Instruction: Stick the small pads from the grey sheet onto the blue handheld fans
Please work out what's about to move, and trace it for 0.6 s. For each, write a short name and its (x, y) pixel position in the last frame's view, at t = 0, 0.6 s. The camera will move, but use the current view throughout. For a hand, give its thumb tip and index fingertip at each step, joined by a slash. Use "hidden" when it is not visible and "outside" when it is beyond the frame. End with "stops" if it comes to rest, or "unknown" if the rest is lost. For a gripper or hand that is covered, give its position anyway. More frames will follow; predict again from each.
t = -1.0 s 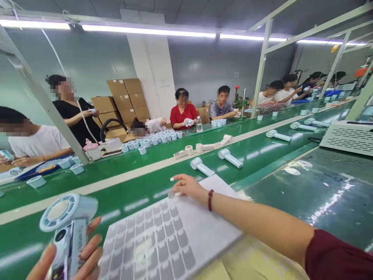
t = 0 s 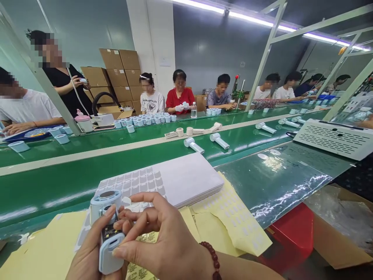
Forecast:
right hand: outside/(129, 201) (95, 270)/(125, 199)

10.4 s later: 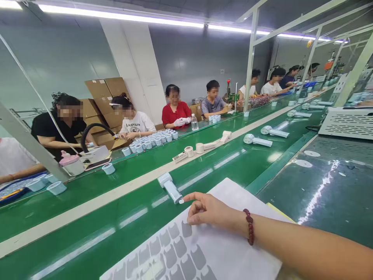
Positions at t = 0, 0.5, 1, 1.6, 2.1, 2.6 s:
right hand: (186, 227)/(182, 203) (184, 210)/(181, 200) unknown

